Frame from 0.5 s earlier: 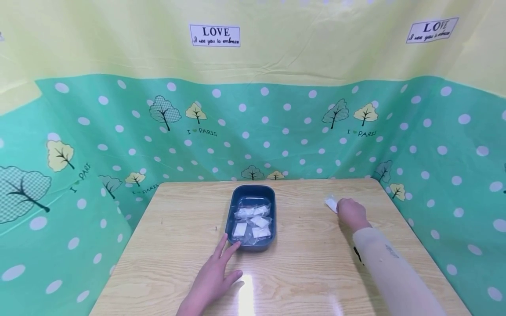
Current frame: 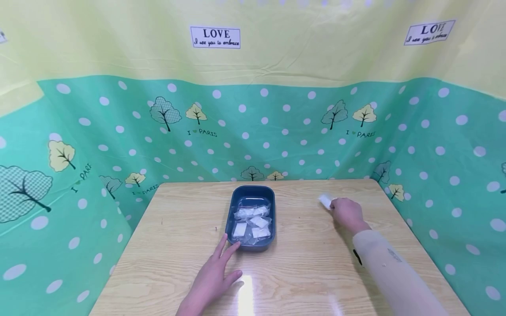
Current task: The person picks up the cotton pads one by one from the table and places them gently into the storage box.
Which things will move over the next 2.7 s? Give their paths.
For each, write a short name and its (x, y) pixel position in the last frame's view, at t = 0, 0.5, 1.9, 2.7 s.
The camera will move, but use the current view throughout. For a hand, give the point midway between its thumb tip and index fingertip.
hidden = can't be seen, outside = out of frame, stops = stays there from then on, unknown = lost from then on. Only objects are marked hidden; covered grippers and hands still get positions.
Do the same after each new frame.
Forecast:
white cotton pad in clear wrapper: (326, 201) (306, 194) (258, 199) (251, 210)
right hand: (330, 211) (309, 203) (261, 210) (257, 212)

